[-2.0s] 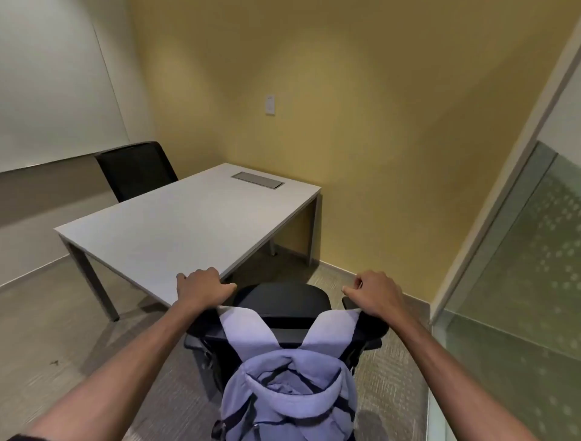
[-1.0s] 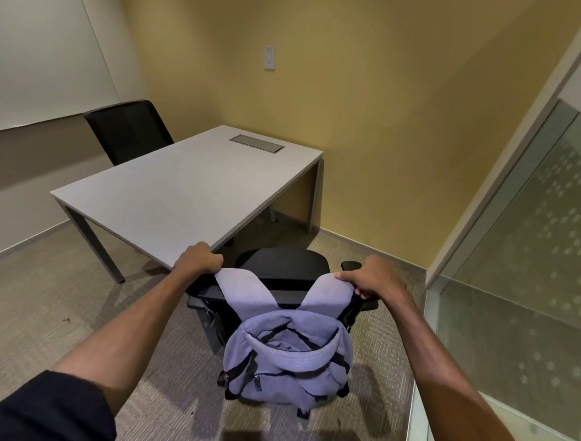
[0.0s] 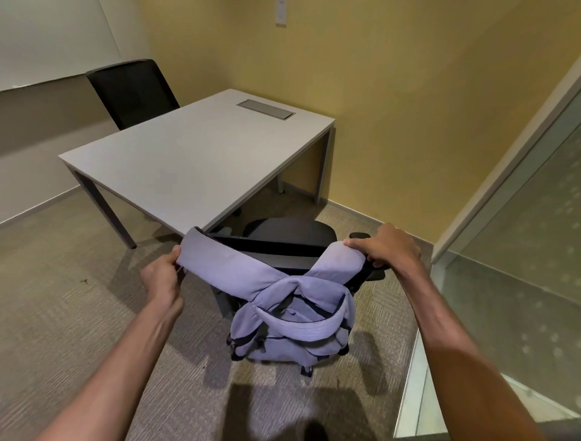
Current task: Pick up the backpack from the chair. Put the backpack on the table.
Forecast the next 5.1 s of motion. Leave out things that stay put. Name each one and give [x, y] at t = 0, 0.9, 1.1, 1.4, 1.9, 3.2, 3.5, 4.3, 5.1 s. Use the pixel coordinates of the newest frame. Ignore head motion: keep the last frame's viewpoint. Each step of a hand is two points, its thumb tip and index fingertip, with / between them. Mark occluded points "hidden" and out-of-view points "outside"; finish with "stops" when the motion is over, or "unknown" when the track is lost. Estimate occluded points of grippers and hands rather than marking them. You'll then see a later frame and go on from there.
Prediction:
gray backpack: [292, 316] [339, 330] [347, 328] [353, 324] [363, 321] [460, 287] [458, 273] [483, 205] [483, 129]
left hand: [179, 248]/[181, 249] [224, 283]/[228, 284] [235, 278]/[240, 279] [246, 272]/[252, 271] [257, 270]/[261, 277] [389, 217]/[394, 225] [406, 175]/[412, 177] [430, 25]/[437, 30] [403, 104]/[391, 93]
right hand: [342, 238]/[369, 256] [380, 237]/[378, 246] [395, 238]/[396, 243] [408, 241]/[418, 249] [428, 242]/[442, 253] outside outside outside/[577, 43] [540, 83]/[559, 68]

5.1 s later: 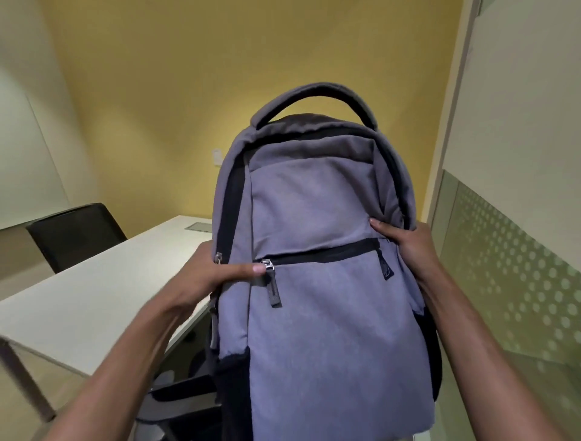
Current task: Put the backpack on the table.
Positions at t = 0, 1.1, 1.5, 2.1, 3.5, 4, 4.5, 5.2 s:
gray backpack: [322, 268] [302, 215] [295, 214] [289, 205] [268, 201] [257, 209] [250, 214] [251, 211]
left hand: [267, 258]/[265, 246] [260, 191]/[257, 189] [270, 191]/[265, 190] [273, 186]/[265, 185] [261, 180]/[257, 181] [249, 185]/[243, 187] [241, 188]/[235, 188] [243, 191]/[242, 192]
right hand: [369, 219]/[375, 210] [334, 184]/[337, 189] [330, 182]/[333, 189] [322, 176]/[325, 174] [291, 177]/[292, 179] [277, 184]/[281, 187] [268, 191]/[270, 196] [265, 191]/[272, 196]

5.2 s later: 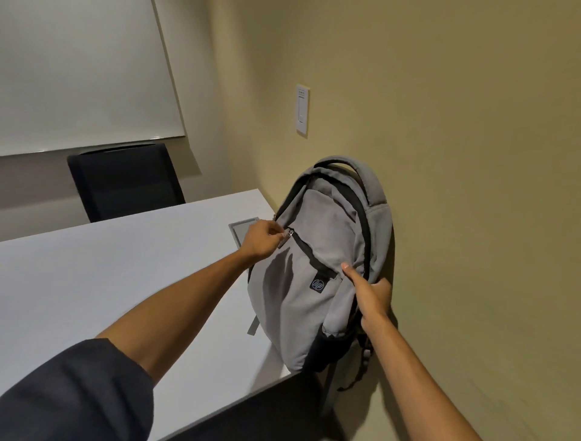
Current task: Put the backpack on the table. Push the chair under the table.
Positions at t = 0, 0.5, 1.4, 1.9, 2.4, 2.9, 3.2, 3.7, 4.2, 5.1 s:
gray backpack: [320, 266] [294, 289] stops
left hand: [280, 237]/[282, 237] [181, 297]/[186, 299] unknown
right hand: [345, 265]/[372, 275] [352, 294]/[360, 301] outside unknown

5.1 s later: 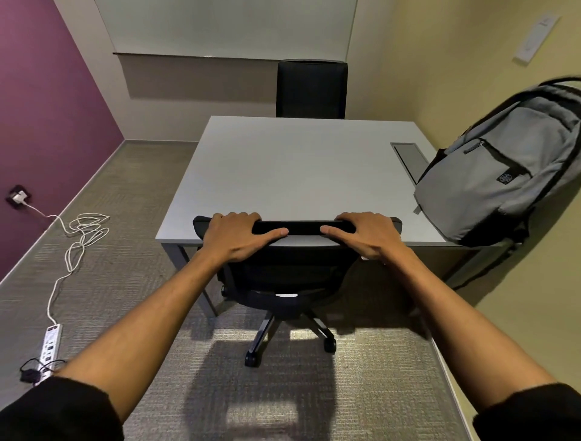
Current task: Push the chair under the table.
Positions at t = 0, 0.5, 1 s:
black office chair: [289, 271] [289, 263] [286, 259]
left hand: [285, 230]/[258, 230] [284, 212]/[257, 215] [278, 207]/[254, 209]
right hand: [325, 226]/[333, 218] [321, 209]/[331, 205] [318, 205]/[329, 203]

